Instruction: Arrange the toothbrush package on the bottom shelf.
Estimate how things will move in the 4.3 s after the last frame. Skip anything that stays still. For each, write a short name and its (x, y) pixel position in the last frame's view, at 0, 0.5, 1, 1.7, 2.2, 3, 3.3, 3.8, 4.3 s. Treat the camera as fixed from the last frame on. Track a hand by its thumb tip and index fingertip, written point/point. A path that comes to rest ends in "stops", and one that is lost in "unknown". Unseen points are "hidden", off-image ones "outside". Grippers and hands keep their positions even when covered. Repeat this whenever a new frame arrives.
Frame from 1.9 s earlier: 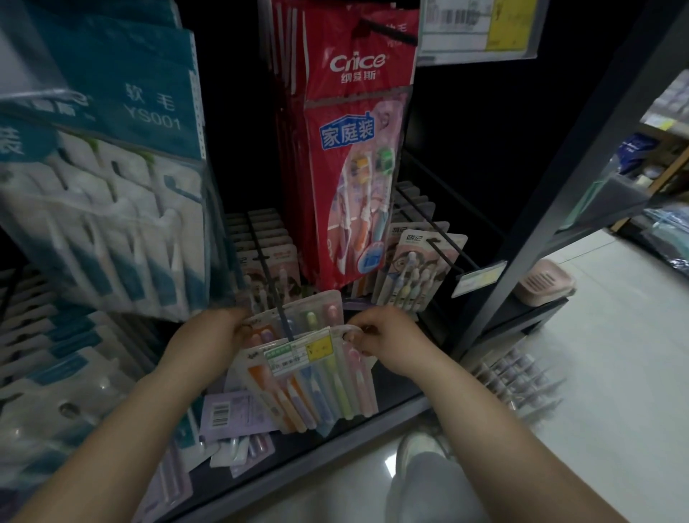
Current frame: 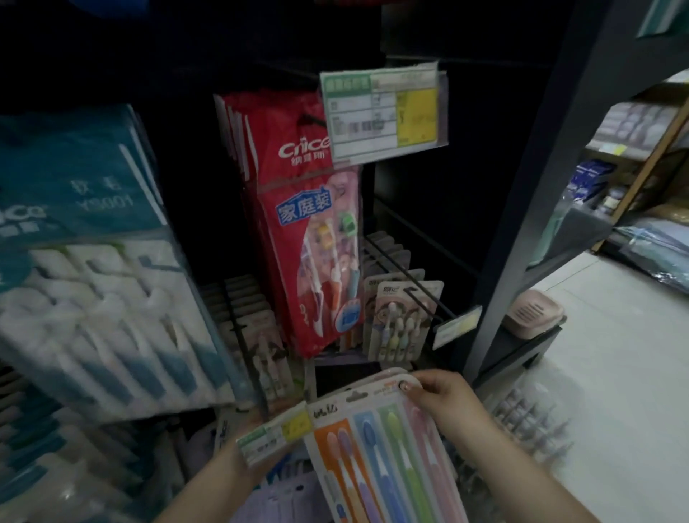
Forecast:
multicolor five-toothbrush pack: (382, 464) (361, 458) (377, 462) (438, 455) (447, 439) (463, 453) (481, 467) (475, 469) (448, 466)
small pink four-toothbrush pack: (401, 321) (401, 321) (401, 321) (406, 321) (402, 310) (424, 347) (450, 361) (366, 440) (295, 487)
right hand: (397, 379)/(391, 385) (396, 372)/(392, 375) (397, 373)/(406, 362) (455, 377)/(455, 377) (476, 368)/(476, 370) (480, 378)/(482, 378) (494, 389)/(491, 388) (492, 392)/(484, 385) (463, 389)/(452, 385)

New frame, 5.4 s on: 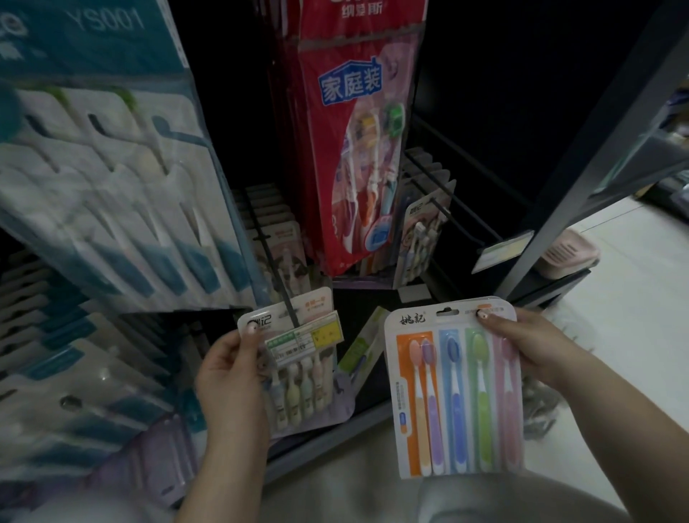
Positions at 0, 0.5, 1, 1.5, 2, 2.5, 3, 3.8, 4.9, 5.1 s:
multicolor five-toothbrush pack: (455, 389) (451, 382) (455, 378) (477, 371) (483, 357) (486, 367) (496, 386) (494, 393) (467, 395) (464, 395)
small pink four-toothbrush pack: (295, 364) (288, 325) (295, 285) stops
small pink four-toothbrush pack: (423, 237) (423, 237) (423, 237) (423, 237) (423, 229) (436, 238) (475, 280) (375, 377) (300, 364) (299, 353)
left hand: (250, 323)/(265, 330) (256, 299)/(263, 306) (250, 347)/(264, 340) (386, 281)/(393, 268) (406, 217)/(404, 210) (415, 224)/(422, 232) (449, 252)/(457, 253) (336, 353)/(350, 353) (251, 333)/(267, 325) (249, 326)/(264, 320)
right hand: (484, 329)/(465, 319) (477, 315)/(467, 314) (495, 319)/(471, 309) (513, 304)/(495, 302) (522, 295)/(514, 294) (523, 299)/(513, 300) (527, 314)/(518, 315) (526, 318)/(504, 315) (481, 321)/(471, 324) (482, 321)/(470, 322)

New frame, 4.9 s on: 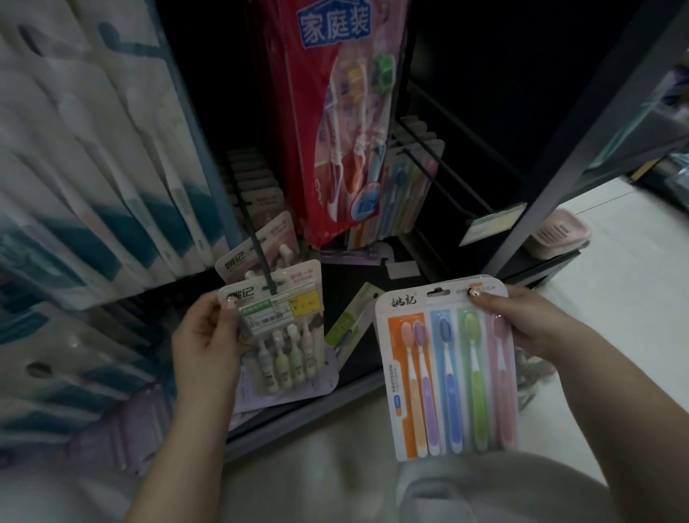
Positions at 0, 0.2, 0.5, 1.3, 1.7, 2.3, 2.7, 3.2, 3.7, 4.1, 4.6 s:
multicolor five-toothbrush pack: (448, 369) (446, 369) (442, 363) (419, 349) (427, 356) (438, 340) (457, 378) (453, 380) (454, 380) (452, 368) (454, 336)
multicolor five-toothbrush pack: hidden hidden hidden hidden (376, 308) (388, 292) (430, 283) (457, 267) (464, 265) (437, 244) (411, 214)
small pink four-toothbrush pack: (279, 334) (278, 323) (271, 300) (270, 285) stops
left hand: (228, 302)/(245, 293) (226, 295)/(241, 288) (227, 270)/(239, 266) (360, 312)/(372, 322) (391, 302)/(395, 318) (353, 265)/(368, 275) (380, 250)/(393, 259) (415, 238)/(420, 256) (420, 240)/(433, 254) (405, 226)/(414, 242) (408, 248)/(382, 233)
right hand: (466, 296)/(457, 299) (468, 296)/(456, 298) (465, 292)/(455, 293) (457, 277)/(442, 278) (471, 278)/(453, 276) (487, 279)/(475, 284) (479, 305)/(475, 314) (472, 307)/(462, 313) (473, 307)/(463, 313) (478, 301)/(471, 309) (499, 281)/(489, 290)

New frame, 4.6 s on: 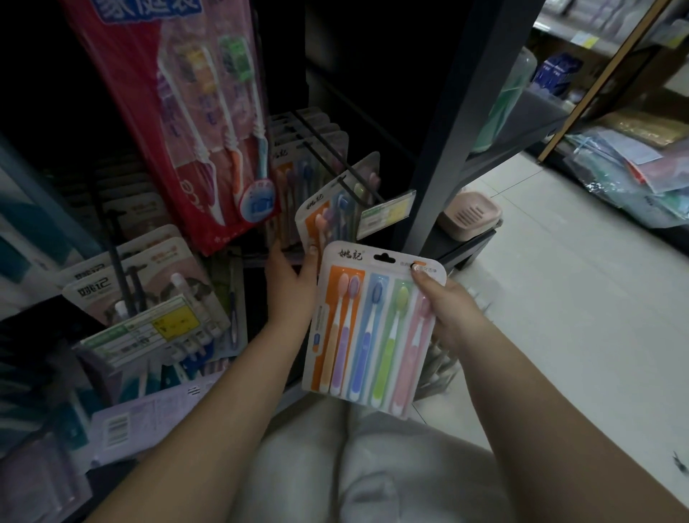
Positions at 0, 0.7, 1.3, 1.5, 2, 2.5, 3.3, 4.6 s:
multicolor five-toothbrush pack: (371, 329) (357, 304) (360, 273) (362, 269) (352, 276) (331, 244) (326, 224) (318, 233)
left hand: (313, 245)/(289, 231) (321, 264)/(331, 268) (318, 239)/(330, 239) (320, 234)/(331, 237) (318, 241)/(329, 249) (293, 218)/(303, 227) (295, 220)/(288, 214) outside
right hand: (408, 269)/(401, 278) (408, 261)/(418, 263) (412, 261)/(445, 262) (413, 262)/(445, 262) (413, 262)/(445, 262) (411, 265)/(443, 265) (375, 261)/(415, 225) outside

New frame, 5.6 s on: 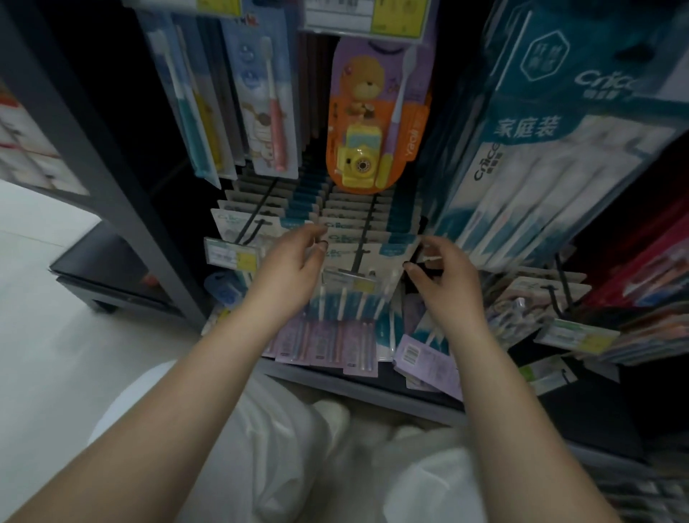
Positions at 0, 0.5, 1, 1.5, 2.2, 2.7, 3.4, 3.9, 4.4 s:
white and teal four-toothbrush pack: (355, 280) (355, 276) (354, 274) (355, 273) (356, 290) (356, 309) (347, 338) (334, 376) (339, 381)
left hand: (320, 239)/(324, 223) (323, 243)/(319, 225) (322, 236)/(319, 218) (323, 240)/(327, 224) (328, 249)/(324, 239) (327, 262)/(324, 255) (322, 288)/(317, 287) (302, 308)/(295, 305) (226, 286)/(224, 286)
right hand: (405, 257)/(419, 228) (391, 265)/(403, 233) (387, 256)/(409, 217) (388, 253)/(406, 213) (396, 261)/(397, 246) (395, 279)/(395, 276) (383, 297)/(390, 300) (361, 316)/(358, 305) (356, 325)/(354, 319)

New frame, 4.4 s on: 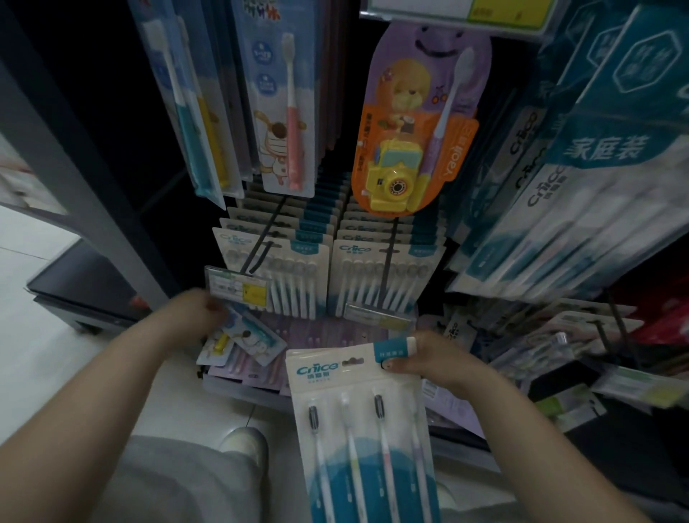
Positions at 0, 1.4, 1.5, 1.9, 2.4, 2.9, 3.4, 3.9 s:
white and teal four-toothbrush pack: (363, 437) (356, 442) (355, 443) (357, 448) (366, 445) (390, 452) (397, 452) (403, 443)
white and teal eight-toothbrush pack: (274, 275) (267, 300) (265, 308) (257, 348) (302, 351) (340, 351) (363, 352) (377, 337)
left hand: (227, 316)/(224, 316) (220, 249)/(235, 252) (217, 252)/(235, 257) (215, 277)/(237, 282) (272, 292)/(280, 291) (306, 293)/(310, 296) (329, 299)/(337, 300) (335, 287)/(336, 289)
right hand: (378, 365)/(376, 358) (376, 371)/(373, 364) (375, 371)/(372, 364) (374, 376)/(370, 370) (383, 377)/(378, 370) (405, 384)/(403, 375) (416, 385)/(405, 374) (427, 374)/(420, 366)

